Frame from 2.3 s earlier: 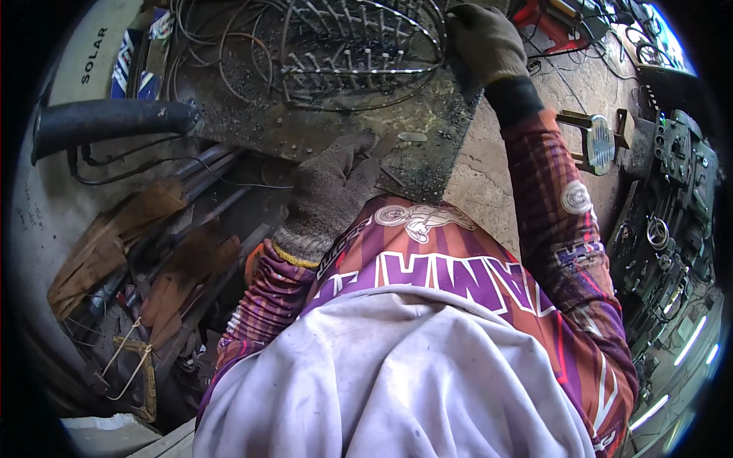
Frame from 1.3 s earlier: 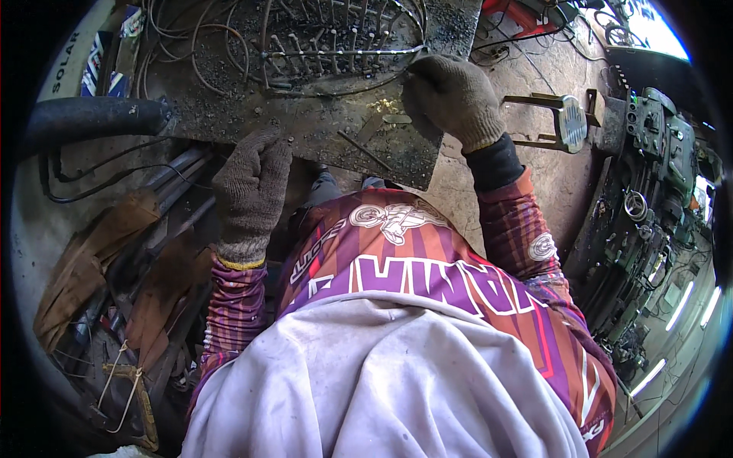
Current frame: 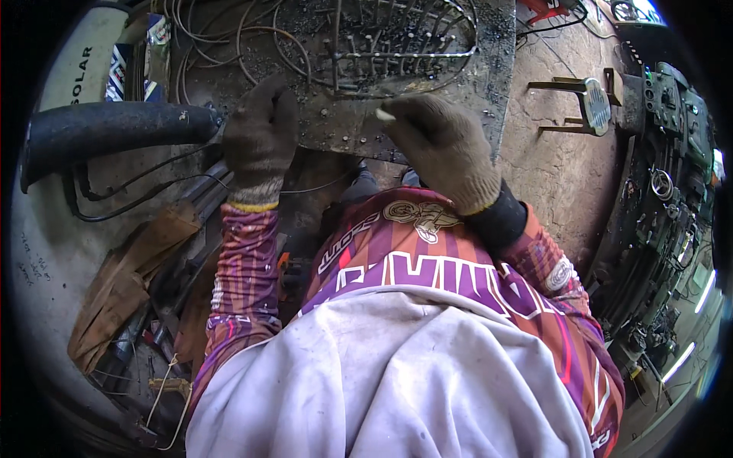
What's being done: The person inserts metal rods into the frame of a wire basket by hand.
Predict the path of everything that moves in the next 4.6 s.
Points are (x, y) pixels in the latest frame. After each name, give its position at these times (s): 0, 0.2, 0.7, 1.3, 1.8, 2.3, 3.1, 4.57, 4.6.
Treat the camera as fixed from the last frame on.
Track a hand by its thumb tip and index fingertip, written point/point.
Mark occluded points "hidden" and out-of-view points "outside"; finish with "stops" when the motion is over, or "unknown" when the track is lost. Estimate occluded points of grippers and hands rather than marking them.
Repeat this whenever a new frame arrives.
small white chalk piece: (385, 116) (368, 96) (363, 101) (362, 111) (384, 93) (386, 95) (403, 97) (420, 96) (418, 97)
right hand: (392, 123)/(393, 108) (371, 110)/(375, 98) (366, 107)/(371, 98) (370, 110)/(371, 102) (390, 100)/(393, 91) (390, 101)/(393, 93) (410, 104)/(412, 96) (430, 101)/(430, 92) (426, 102)/(427, 92)

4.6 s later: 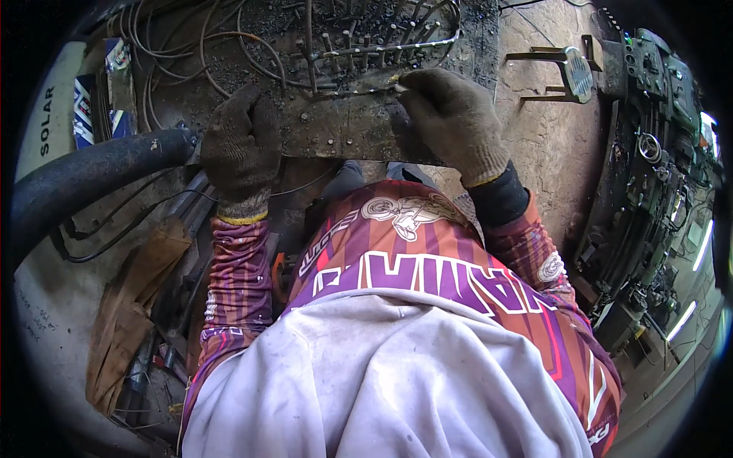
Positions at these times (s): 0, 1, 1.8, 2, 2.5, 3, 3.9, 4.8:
small white chalk piece: (400, 88) (390, 91) (403, 80) (405, 91) (414, 87) (424, 77) (421, 78) (433, 71)
right hand: (410, 92)/(409, 81) (401, 95)/(402, 83) (409, 86)/(410, 78) (412, 92)/(413, 83) (423, 90)/(421, 78) (432, 81)/(431, 70) (426, 82)/(426, 74) (439, 76)/(436, 68)

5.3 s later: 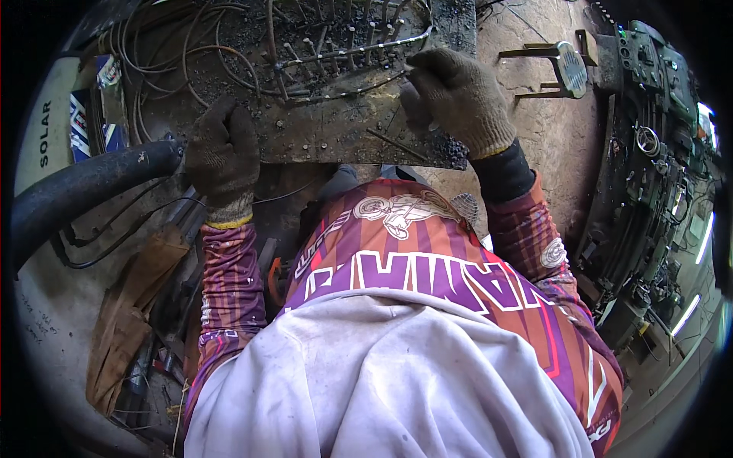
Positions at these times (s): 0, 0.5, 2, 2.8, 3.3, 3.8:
small white chalk piece: (409, 69) (439, 61) (506, 93) hidden hidden hidden
left hand: (241, 109)/(231, 99) (240, 110)/(232, 99) (238, 110)/(230, 101) (370, 128)/(328, 129) (372, 121)/(332, 124) (374, 131)/(339, 131)
right hand: (415, 72)/(413, 64) (441, 67)/(439, 58) (508, 94)/(503, 85) (493, 173)/(490, 171) (478, 98)/(472, 99) (487, 55)/(481, 54)

